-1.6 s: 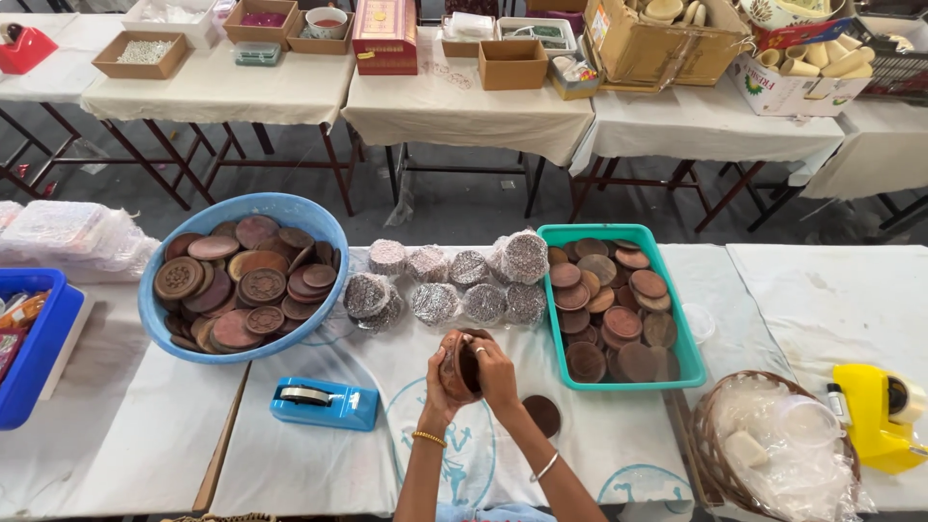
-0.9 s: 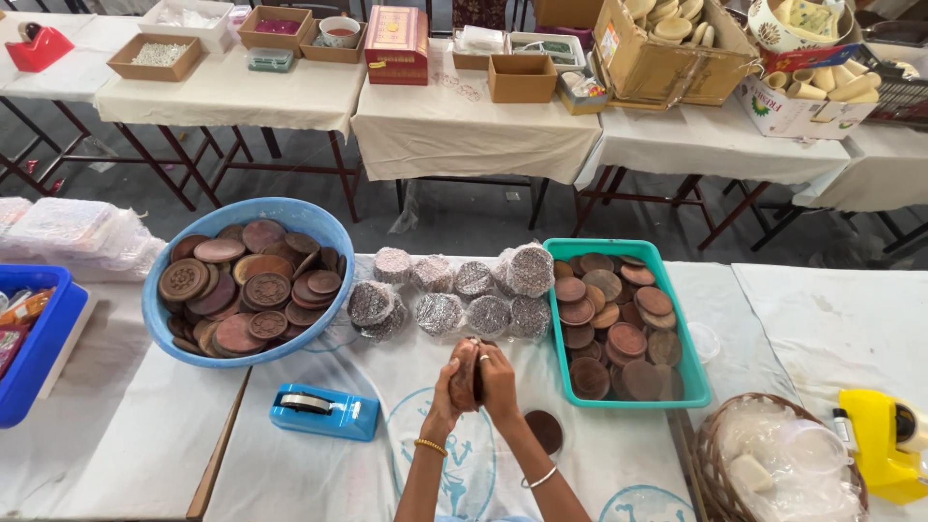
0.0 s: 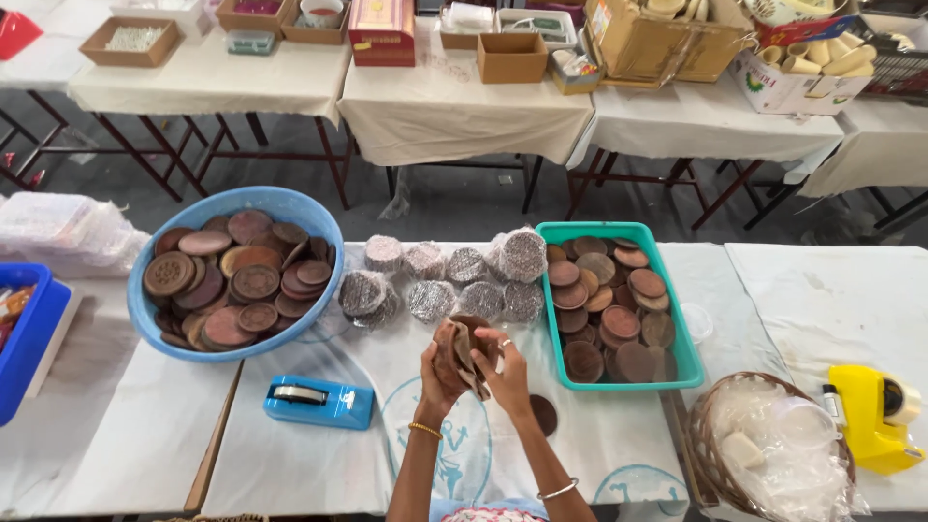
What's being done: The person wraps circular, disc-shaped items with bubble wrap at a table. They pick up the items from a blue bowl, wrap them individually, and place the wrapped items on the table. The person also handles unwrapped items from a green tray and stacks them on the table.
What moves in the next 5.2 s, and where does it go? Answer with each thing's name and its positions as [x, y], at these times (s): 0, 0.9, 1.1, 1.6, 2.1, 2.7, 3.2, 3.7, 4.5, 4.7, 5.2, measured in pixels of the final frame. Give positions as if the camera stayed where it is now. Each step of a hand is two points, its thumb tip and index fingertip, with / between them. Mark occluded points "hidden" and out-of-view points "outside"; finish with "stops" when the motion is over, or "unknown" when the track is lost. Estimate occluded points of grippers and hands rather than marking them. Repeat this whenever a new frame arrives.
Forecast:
round wooden coaster holder: [460, 354] [472, 367] [477, 371] [462, 367] [472, 375] [470, 373] [477, 375] [462, 372] [460, 375] [463, 385] [464, 382]
small beige wiping cloth: [471, 364] [486, 381] [495, 375] [475, 377] [484, 366] [477, 396] [489, 375] [475, 382] [472, 387] [471, 388] [476, 413]
left hand: [432, 343]/[464, 333] [455, 361]/[479, 348] [466, 367]/[477, 340] [439, 359]/[466, 353] [447, 366]/[467, 350] [442, 362]/[472, 358] [457, 361]/[479, 352] [441, 362]/[459, 350] [441, 361]/[462, 354] [438, 361]/[474, 360] [451, 368]/[466, 358]
right hand: [478, 347]/[479, 334] [478, 390]/[475, 378] [483, 385]/[477, 374] [484, 391]/[478, 370] [488, 363]/[476, 355] [483, 398]/[482, 382] [496, 374]/[493, 355] [478, 389]/[478, 375] [470, 376]/[472, 368] [476, 375]/[472, 360] [469, 401]/[471, 389]

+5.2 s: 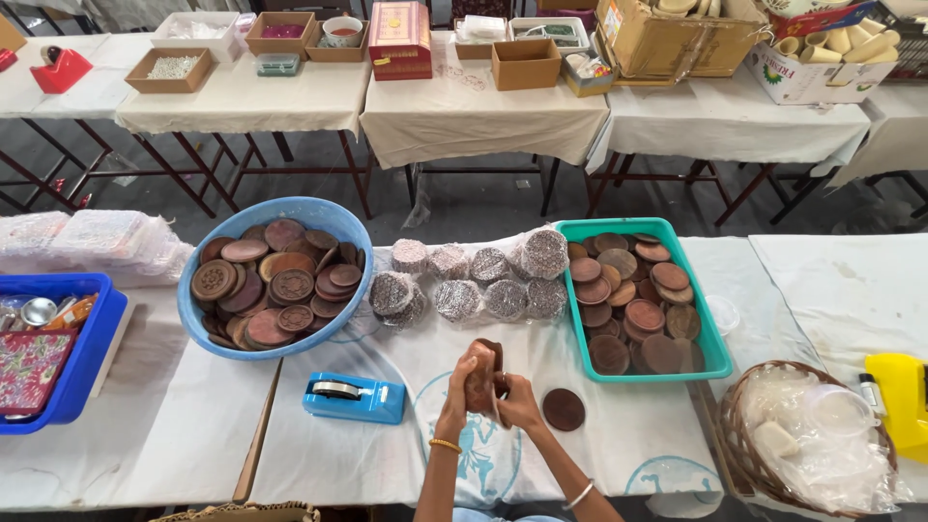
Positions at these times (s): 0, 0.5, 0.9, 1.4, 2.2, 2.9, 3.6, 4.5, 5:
round wooden coaster holder: [483, 374] [480, 363] [478, 373] [484, 365] [488, 363] [480, 377] [475, 344] [491, 340] [480, 368]
small beige wiping cloth: [496, 405] [488, 362] [481, 363] [497, 394] [517, 378] [534, 365] [481, 336] [485, 333] [487, 332]
left hand: [470, 360]/[484, 351] [451, 349]/[475, 333] [456, 355]/[487, 348] [466, 353]/[478, 335] [471, 346]/[493, 349] [436, 358]/[467, 343] [450, 342]/[467, 334] [434, 342]/[476, 332] [463, 353]/[462, 373]
right hand: [488, 392]/[491, 381] [494, 355]/[490, 344] [488, 363]/[481, 349] [488, 385]/[487, 375] [495, 371]/[485, 351] [529, 356]/[542, 350] [488, 353]/[487, 321] [459, 373]/[452, 347] [498, 322]/[480, 329]

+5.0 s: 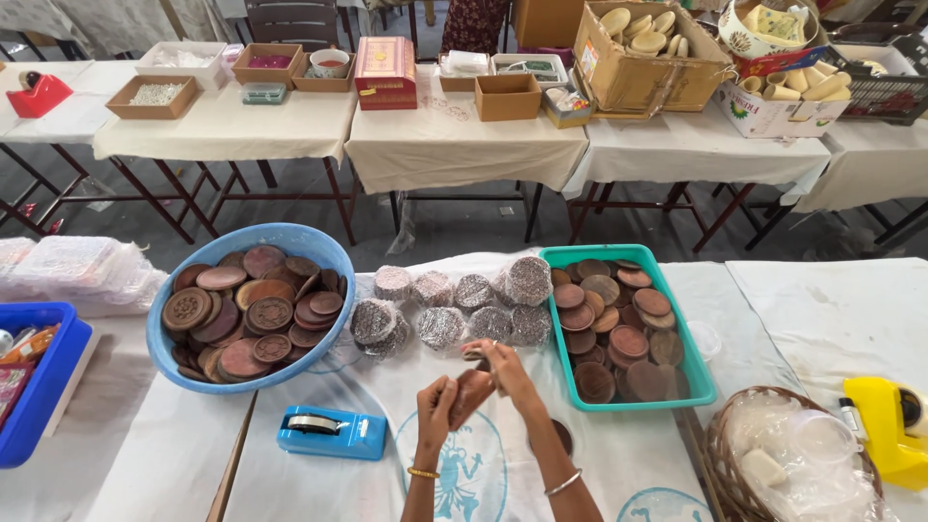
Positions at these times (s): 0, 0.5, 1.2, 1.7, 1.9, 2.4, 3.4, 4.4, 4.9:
round wooden coaster holder: [470, 396] [477, 369] [457, 361] [458, 372] [478, 380] [465, 394] stops
small beige wiping cloth: [477, 358] [512, 383] hidden hidden hidden [505, 422] [503, 423] hidden hidden
left hand: [453, 380]/[452, 401] [433, 382]/[452, 361] [432, 374]/[448, 361] [446, 374]/[460, 366] [463, 384]/[474, 380] [483, 421]/[475, 419] [483, 467]/[463, 413] [284, 296]/[265, 284] [296, 289]/[276, 278]
right hand: [488, 348]/[470, 356] [519, 359]/[501, 344] [497, 371]/[491, 360] [459, 379]/[450, 356] [500, 350]/[490, 331] [502, 386]/[496, 403] [492, 406]/[505, 406] unknown

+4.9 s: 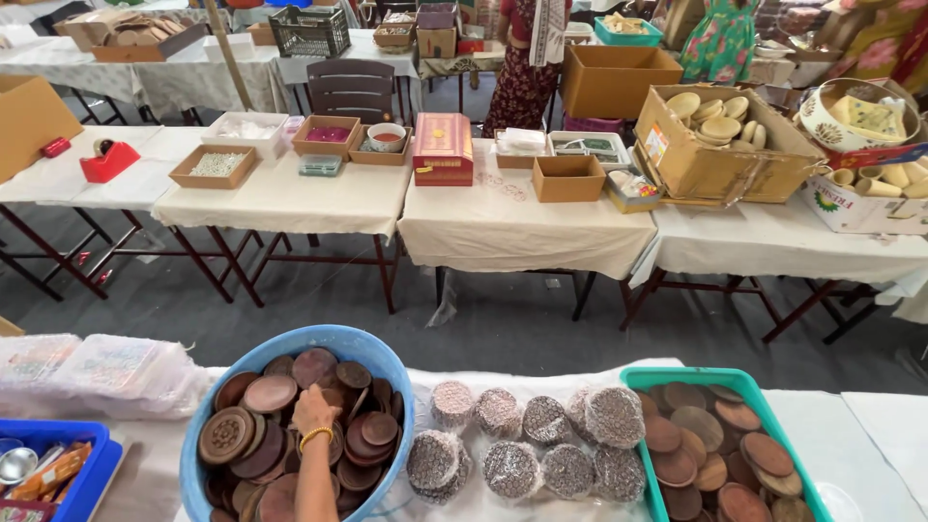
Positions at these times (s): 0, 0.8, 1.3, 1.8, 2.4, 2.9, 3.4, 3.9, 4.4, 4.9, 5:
left hand: [339, 406]/[318, 391] [446, 502]/[448, 490] outside outside outside outside outside outside outside outside outside

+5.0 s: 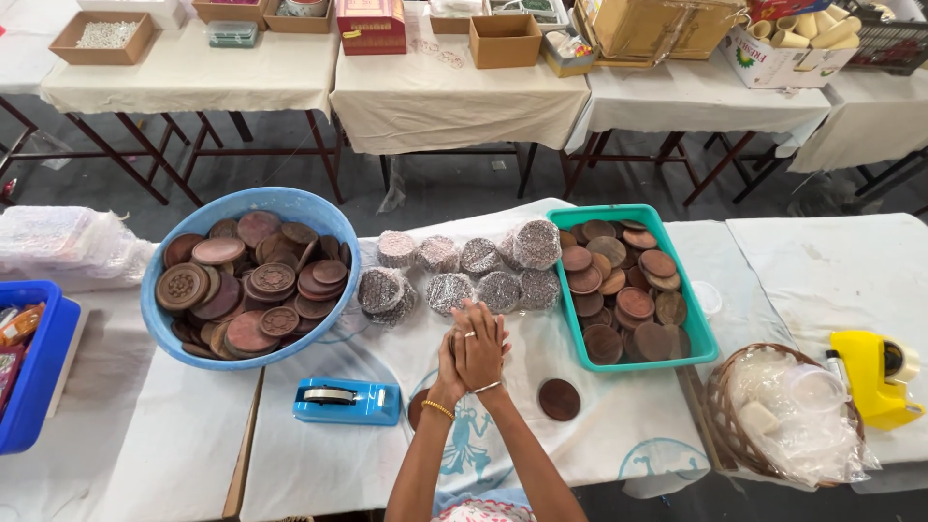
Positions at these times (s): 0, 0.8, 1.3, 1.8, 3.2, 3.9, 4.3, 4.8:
left hand: [455, 325]/[491, 320] [453, 320]/[481, 311] [462, 314]/[494, 304] [467, 314]/[500, 308] [459, 329]/[459, 327] [451, 321]/[484, 314] stops
right hand: [458, 333]/[456, 308] [468, 313]/[462, 294] [471, 320]/[463, 299] [476, 310]/[472, 291] [508, 301]/[480, 299] [474, 310]/[471, 296] [454, 333]/[453, 309] [467, 322]/[468, 309]

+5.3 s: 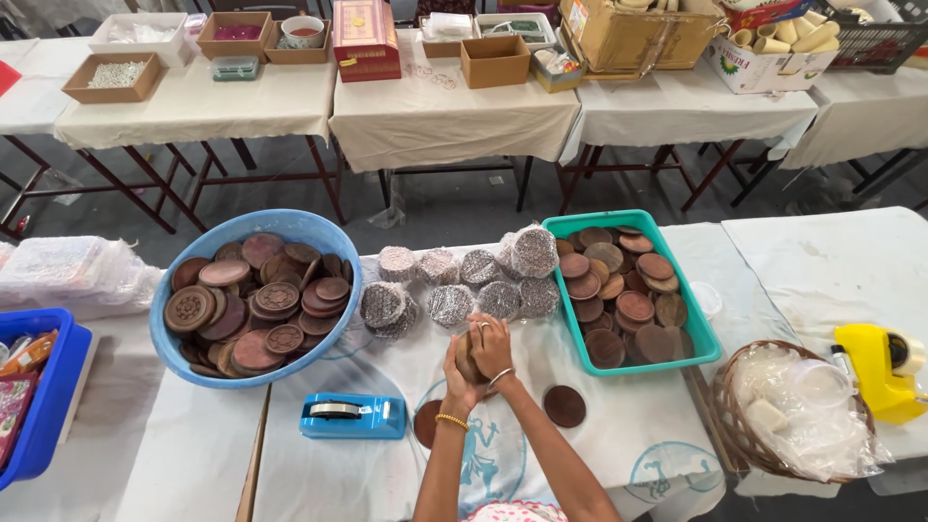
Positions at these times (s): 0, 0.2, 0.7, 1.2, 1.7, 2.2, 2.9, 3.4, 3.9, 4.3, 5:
small beige wiping cloth: hidden hidden [507, 383] [505, 361] [522, 365] hidden hidden hidden hidden hidden hidden
reddish-brown wooden disc: [432, 423] [432, 423] [432, 423] [440, 411] [437, 407] [465, 357] hidden hidden hidden [456, 355] [456, 355]
left hand: [448, 336]/[484, 328] [435, 343]/[472, 330] [442, 344]/[443, 343] [453, 393]/[428, 374] [438, 404]/[430, 383] [468, 336]/[474, 343] [442, 336]/[483, 328] [437, 340]/[468, 322] [442, 339]/[474, 323] [425, 342]/[456, 323] [437, 335]/[467, 324]
right hand: [471, 328]/[465, 322] [469, 342]/[470, 322] [486, 354]/[489, 355] [489, 363]/[505, 352] [528, 339]/[507, 344] [468, 337]/[472, 312] [463, 346]/[474, 329] [454, 336]/[458, 312] [441, 350]/[440, 325] [439, 359]/[440, 331] [448, 339]/[458, 315]

